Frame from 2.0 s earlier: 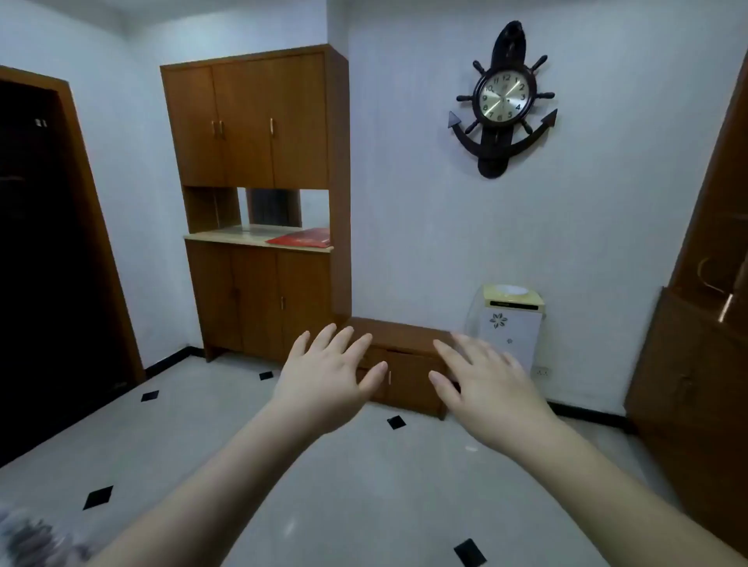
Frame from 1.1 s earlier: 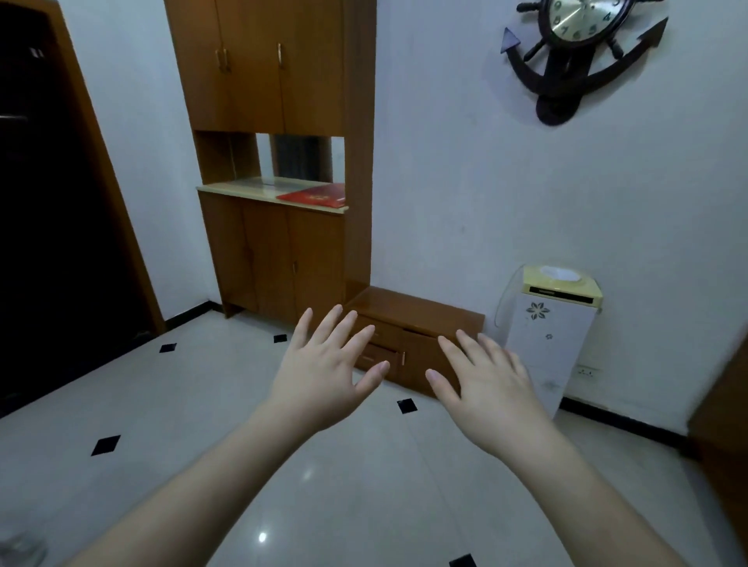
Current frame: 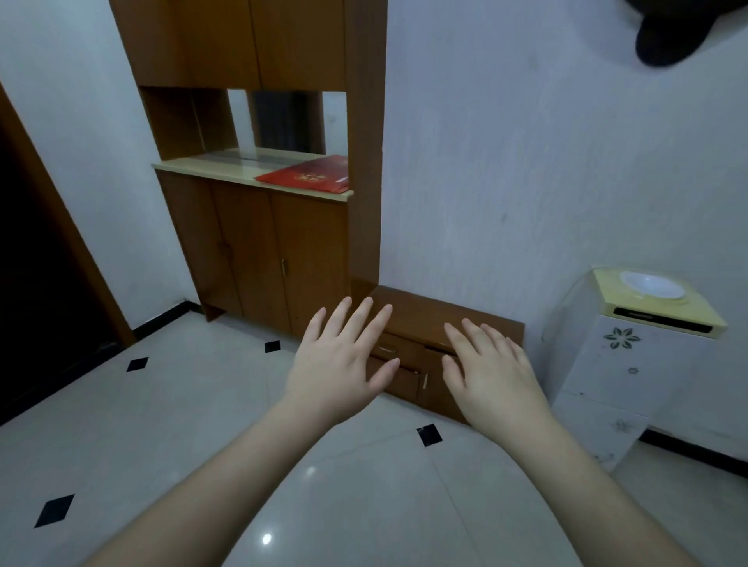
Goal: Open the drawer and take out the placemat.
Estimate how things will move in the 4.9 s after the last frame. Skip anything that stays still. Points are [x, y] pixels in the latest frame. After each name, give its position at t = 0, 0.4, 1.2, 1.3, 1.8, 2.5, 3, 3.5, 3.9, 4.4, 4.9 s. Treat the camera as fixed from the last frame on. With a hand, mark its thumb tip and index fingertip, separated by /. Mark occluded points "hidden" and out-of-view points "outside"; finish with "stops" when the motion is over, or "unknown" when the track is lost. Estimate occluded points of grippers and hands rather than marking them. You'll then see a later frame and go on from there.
wooden drawer with metal handle: [393, 348] [393, 348] [393, 348] [393, 348] [393, 348] [393, 348] [393, 348] [393, 348] [385, 343] [382, 334] [376, 333]
left hand: [400, 354]/[389, 301] [411, 307]/[399, 279] [346, 260]/[345, 246] [350, 260]/[350, 245] [376, 262]/[377, 251] [377, 298]/[383, 287] [372, 332]/[375, 325] [368, 335]/[371, 329] [370, 340]/[372, 335] [369, 341]/[368, 343] [357, 356]/[358, 358]
right hand: [445, 351]/[447, 317] [439, 305]/[444, 280] [362, 257]/[370, 249] [365, 259]/[375, 254] [390, 258]/[396, 255] [388, 297]/[395, 294] [377, 343]/[385, 340] [377, 352]/[387, 346] [376, 350]/[379, 351] [381, 356]/[385, 348] [372, 372]/[376, 363]

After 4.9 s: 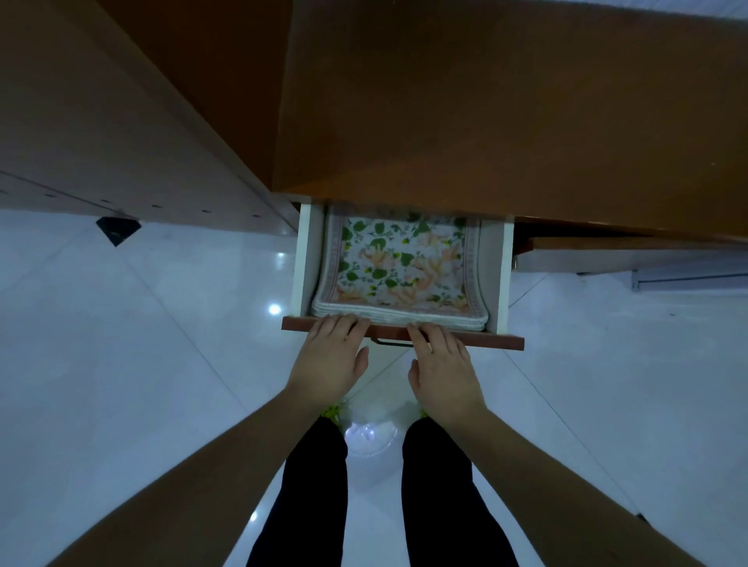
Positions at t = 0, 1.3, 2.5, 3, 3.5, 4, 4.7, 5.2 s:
wooden drawer with metal handle: [403, 286] [414, 256] stops
pink-bordered lily placemat: [401, 262] [402, 264] [405, 303] [422, 304] [415, 319] [403, 324] [410, 351] [479, 369]
stack of floral placemats (blue 'BEAUTIFUL' print): [401, 271] [402, 271] [402, 322] [422, 316] [420, 341] [403, 343] [410, 366] [473, 396]
left hand: [362, 349]/[359, 329] [346, 317]/[353, 314] [345, 346]/[367, 295] [335, 327]/[359, 298] [313, 383]/[343, 345] [279, 301]/[295, 329] [307, 368]/[302, 338] [206, 449]/[236, 258]
right hand: [419, 374]/[416, 334] [414, 315]/[409, 298] [444, 326]/[432, 312] [465, 330]/[480, 306] [497, 318]/[499, 341] [486, 345]/[491, 360] [514, 406]/[509, 366] outside/[715, 402]

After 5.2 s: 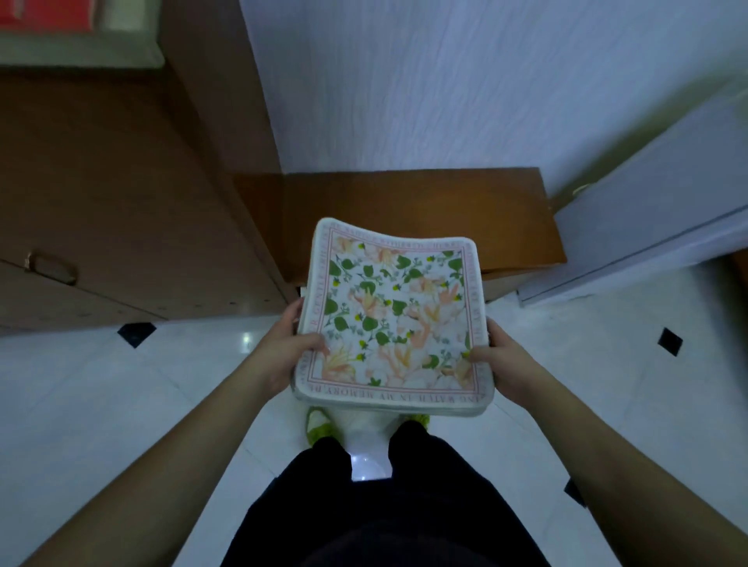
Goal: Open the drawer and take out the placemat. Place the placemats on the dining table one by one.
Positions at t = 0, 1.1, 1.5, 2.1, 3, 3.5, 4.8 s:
pink-bordered lily placemat: [394, 317] [509, 273] [437, 341] outside hidden hidden hidden
stack of floral placemats (blue 'BEAUTIFUL' print): [394, 324] [509, 282] [441, 350] outside hidden hidden hidden
left hand: [326, 351]/[319, 302] [405, 287]/[387, 264] [318, 409]/[295, 381] outside unknown
right hand: [464, 356]/[460, 316] [600, 281]/[590, 258] [544, 311]/[527, 281] outside/[202, 555] outside unknown

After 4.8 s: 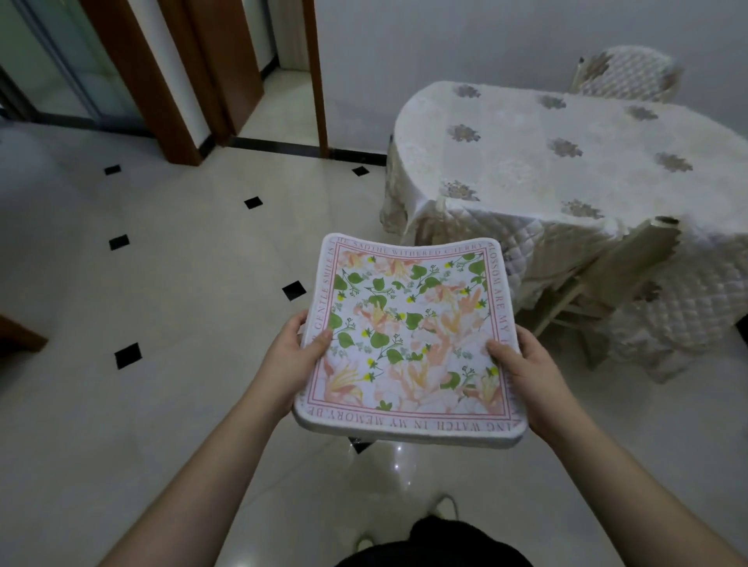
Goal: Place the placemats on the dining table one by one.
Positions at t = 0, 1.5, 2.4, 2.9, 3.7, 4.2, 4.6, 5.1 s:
pink-bordered lily placemat: [410, 336] [289, 185] [311, 114] [306, 85] [346, 69] [401, 82] [418, 100] [411, 108]
stack of floral placemats (blue 'BEAUTIFUL' print): [410, 343] [290, 189] [311, 117] [306, 87] [344, 69] [399, 81] [415, 98] [409, 106]
left hand: [329, 329]/[320, 315] [237, 196]/[229, 191] [269, 115]/[264, 112] [268, 82]/[265, 81] [319, 58]/[321, 56] [380, 69]/[383, 68] [405, 88]/[412, 87] [412, 93]/[419, 96]
right hand: [488, 340]/[490, 328] [336, 176]/[336, 170] [350, 110]/[350, 108] [342, 84]/[345, 83] [374, 77]/[380, 78] [420, 94]/[427, 97] [423, 111]/[430, 115] [404, 120]/[409, 125]

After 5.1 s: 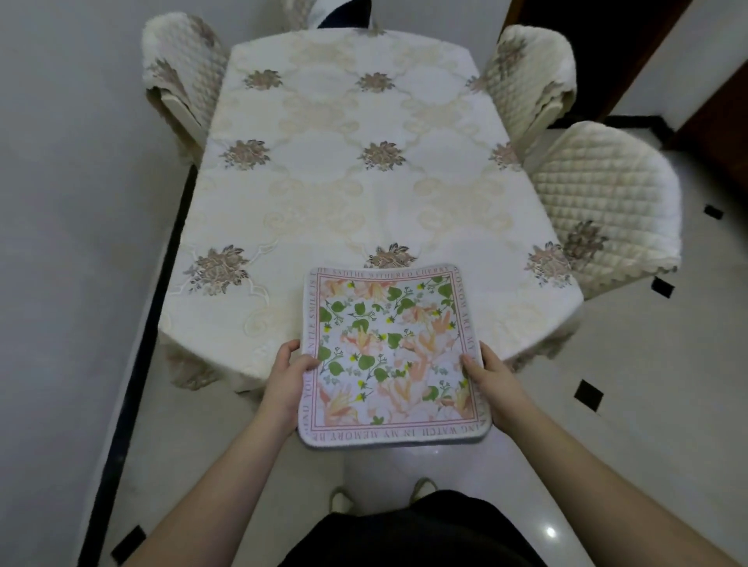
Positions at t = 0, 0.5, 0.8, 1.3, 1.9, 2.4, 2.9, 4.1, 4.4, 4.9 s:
pink-bordered lily placemat: [389, 352] [393, 361] [406, 364] [400, 367] [401, 366] [406, 363] [404, 367] [444, 393] [537, 442] outside
stack of floral placemats (blue 'BEAUTIFUL' print): [389, 358] [379, 370] [391, 372] [387, 372] [389, 369] [352, 314] stops
left hand: [316, 364]/[311, 348] [317, 368]/[303, 357] [324, 373]/[313, 360] [320, 373]/[308, 359] [323, 378]/[309, 351] [342, 371]/[327, 348] [337, 369]/[315, 350] [351, 374]/[347, 332] [450, 380]/[448, 337] [734, 517]/[737, 459]
right hand: [461, 355]/[458, 346] [464, 360]/[461, 346] [479, 359]/[480, 339] [474, 369]/[478, 346] [470, 371]/[484, 342] [469, 360]/[474, 338] [472, 358]/[467, 354] [539, 411]/[540, 392] [634, 493]/[670, 465] outside

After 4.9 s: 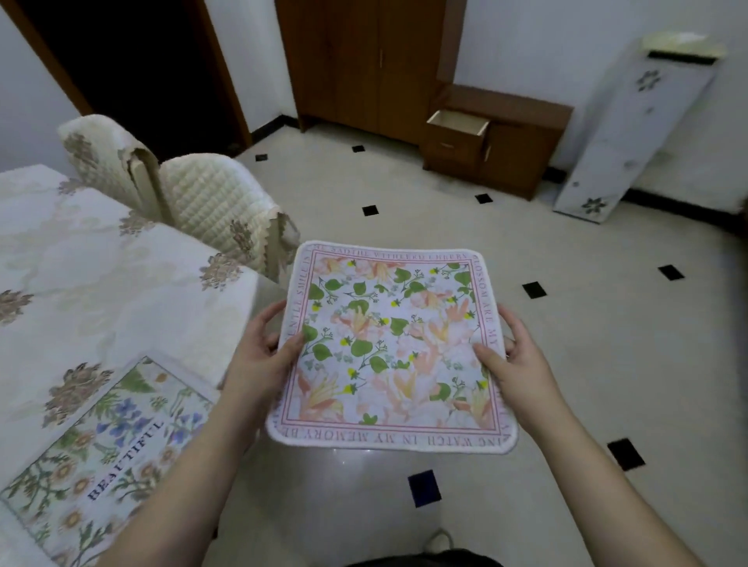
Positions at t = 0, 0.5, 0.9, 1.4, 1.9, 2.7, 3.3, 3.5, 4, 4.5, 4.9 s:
pink-bordered lily placemat: [392, 345] [471, 310] [417, 253] [369, 199] [389, 156] [359, 135] [300, 117] [291, 114] [257, 102] [213, 124] [191, 170]
left hand: [305, 336]/[289, 305] [396, 291]/[379, 257] [354, 246]/[337, 218] [310, 199]/[296, 174] [339, 155]/[323, 138] [315, 143]/[299, 129] [261, 128]/[242, 119] [254, 127]/[236, 121] [231, 109]/[209, 110] [198, 147]/[171, 152] [192, 201]/[168, 212]
right hand: [474, 346]/[494, 305] [548, 309]/[566, 273] [482, 250]/[497, 217] [424, 195]/[435, 167] [436, 152]/[444, 132] [398, 124]/[397, 106] [332, 105]/[330, 88] [320, 101]/[314, 83] [276, 92]/[265, 79] [219, 104]/[200, 94] [182, 146]/[157, 135]

